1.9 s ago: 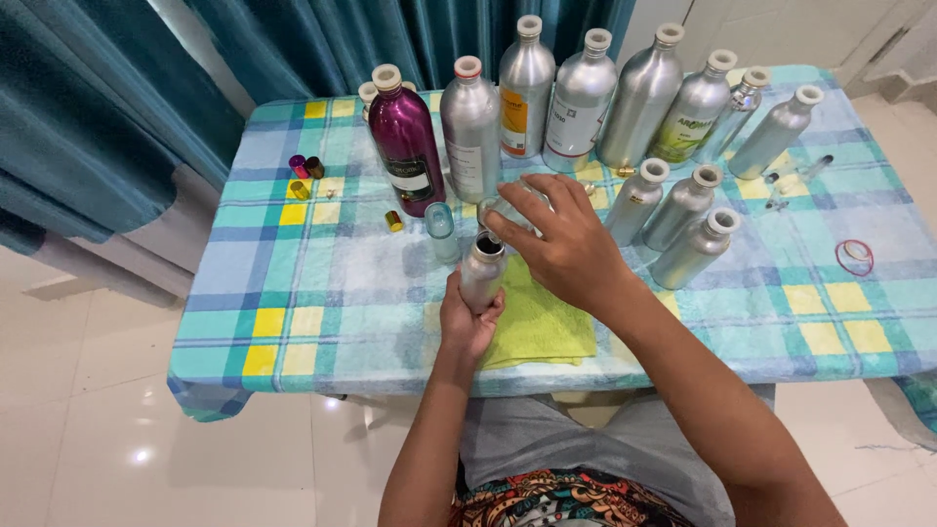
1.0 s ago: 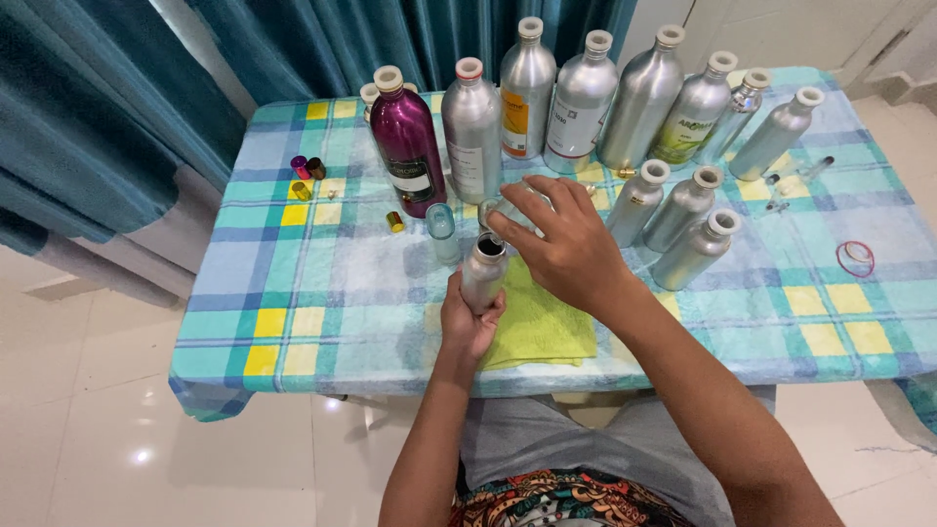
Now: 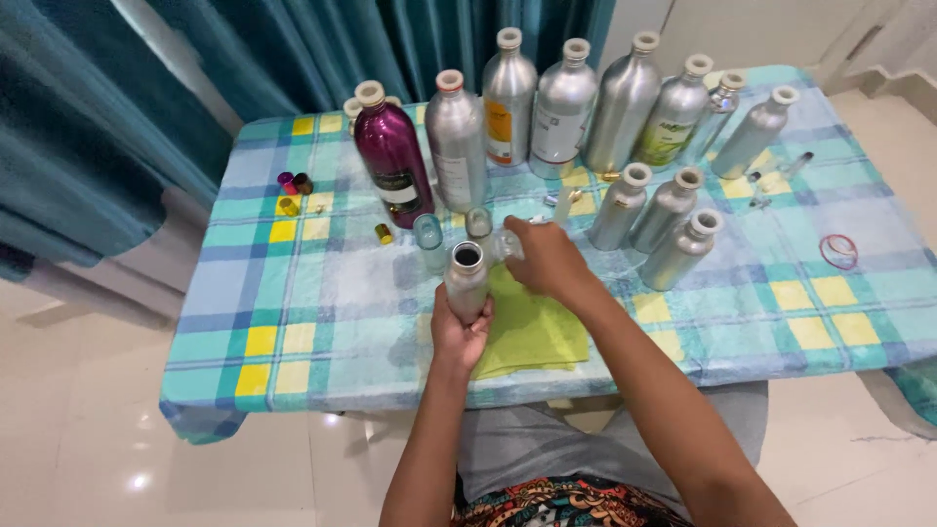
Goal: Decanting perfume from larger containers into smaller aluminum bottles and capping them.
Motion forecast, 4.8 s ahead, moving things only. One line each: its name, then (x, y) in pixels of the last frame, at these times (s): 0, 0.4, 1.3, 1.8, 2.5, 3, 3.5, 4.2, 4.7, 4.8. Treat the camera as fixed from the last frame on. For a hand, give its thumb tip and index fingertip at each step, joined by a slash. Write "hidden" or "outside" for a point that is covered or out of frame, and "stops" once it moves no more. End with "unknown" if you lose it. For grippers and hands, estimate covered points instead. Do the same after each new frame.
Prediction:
small open aluminum bottle: (466, 281) (465, 279) (484, 285) (585, 270) (570, 275) (568, 276) (561, 283) (565, 289) (569, 296) (572, 298)
clear rectangular glass perfume bottle: (479, 227) (479, 227) (479, 227) (479, 227) (481, 234) (476, 235) (495, 235) (539, 222) (562, 219) (573, 220)
left hand: (448, 278)/(477, 283) (451, 279)/(474, 284) (464, 275)/(483, 273) (466, 275)/(476, 264) (465, 232)/(487, 240) (462, 228)/(471, 232) (482, 232)/(493, 228) (537, 213)/(527, 195) (571, 211)/(572, 183) (583, 209)/(579, 173)
right hand: (510, 261)/(504, 225) (506, 258)/(505, 226) (467, 322)/(496, 263) (551, 290)/(604, 253) (542, 297)/(585, 254) (542, 299)/(584, 256) (538, 311)/(570, 262) (550, 319)/(572, 269) stops

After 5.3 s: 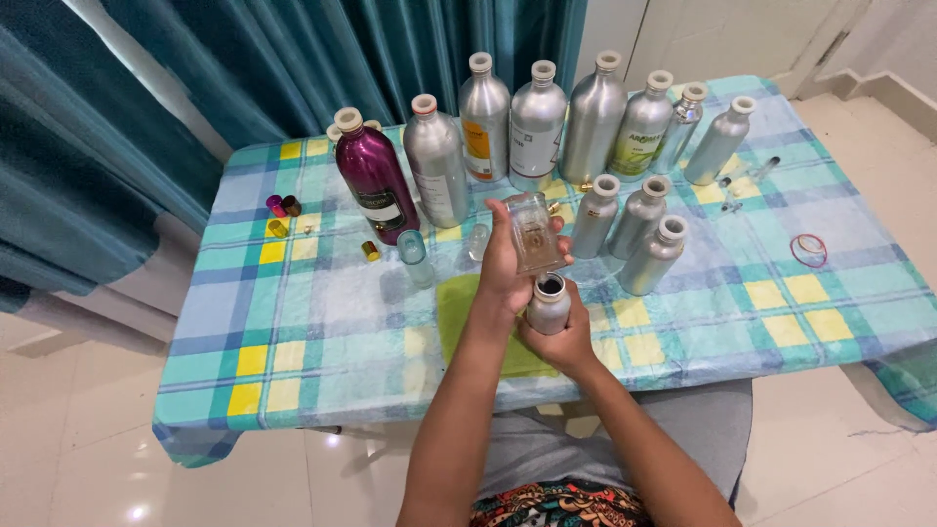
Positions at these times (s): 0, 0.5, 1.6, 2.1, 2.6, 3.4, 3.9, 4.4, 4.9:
left hand: (484, 201)/(546, 209) (468, 206)/(548, 220) (475, 207)/(547, 216) (471, 206)/(550, 220) (471, 205)/(550, 223) (469, 206)/(550, 224) (472, 205)/(554, 224) (510, 190)/(551, 190) (522, 189)/(559, 190)

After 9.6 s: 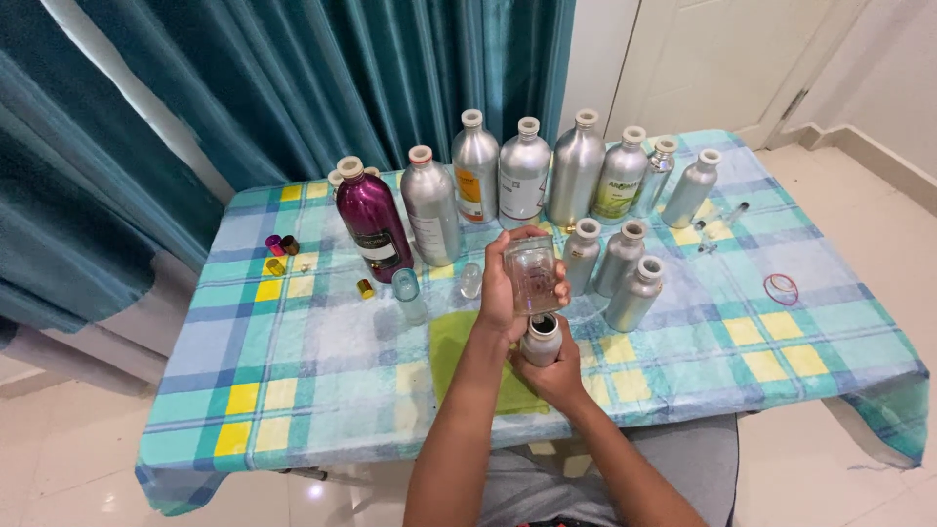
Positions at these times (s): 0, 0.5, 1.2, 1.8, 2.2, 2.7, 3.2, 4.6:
clear rectangular glass perfume bottle: (533, 277) (532, 277) (532, 275) (531, 276) (532, 276) (533, 277) (527, 280) (453, 308)
left hand: (504, 231)/(542, 231) (503, 232)/(540, 233) (504, 231)/(541, 232) (503, 231)/(541, 231) (503, 231)/(541, 231) (504, 232)/(542, 232) (496, 236)/(534, 236) (439, 298)/(436, 290)

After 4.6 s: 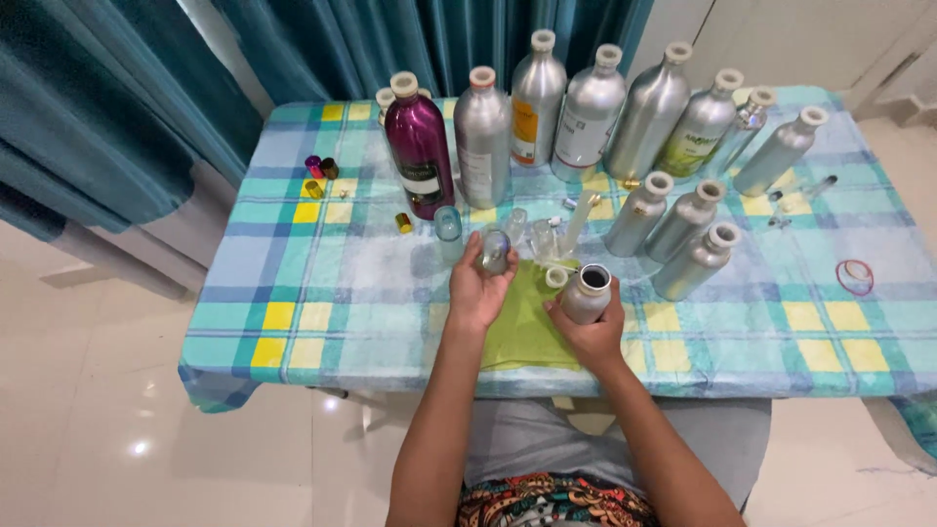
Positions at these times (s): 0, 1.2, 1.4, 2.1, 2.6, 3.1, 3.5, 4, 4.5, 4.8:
small open aluminum bottle: (584, 296) (537, 289) stops
clear rectangular glass perfume bottle: (495, 252) (489, 211) stops
blue-tinted glass perfume bottle: (449, 234) (449, 234) (449, 234) (448, 234) (458, 247) (475, 235) (501, 225) (529, 214) stops
left hand: (481, 240)/(478, 231) (478, 237)/(480, 236) (483, 248)/(485, 250) (430, 238)/(461, 234) (440, 241)/(441, 240) (463, 230)/(475, 228) (487, 221)/(483, 200) (534, 210)/(519, 168) (506, 181)/(521, 169) (471, 183)/(518, 159)
right hand: (543, 304)/(579, 281) (503, 299)/(537, 263) (503, 298)/(536, 264) (500, 302)/(537, 263) (501, 301)/(537, 264) (502, 303)/(533, 249) (501, 302)/(534, 244) (500, 300)/(534, 247) (502, 301)/(530, 256) (503, 299)/(530, 258)

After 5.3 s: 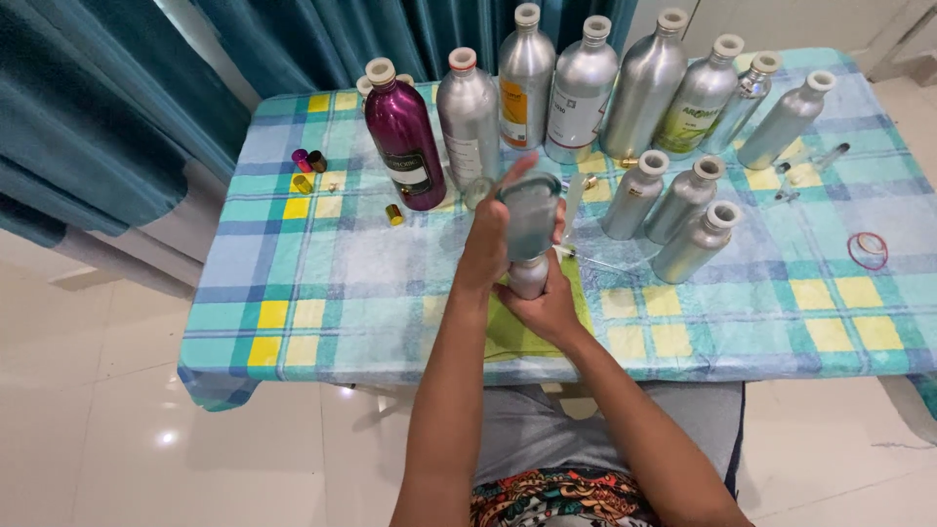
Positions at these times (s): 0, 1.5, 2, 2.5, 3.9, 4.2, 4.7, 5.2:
left hand: (481, 201)/(532, 156) (470, 200)/(544, 169) (469, 200)/(544, 169) (466, 193)/(544, 164) (478, 204)/(550, 178) (474, 206)/(548, 181) (463, 202)/(553, 177) (475, 195)/(558, 177)

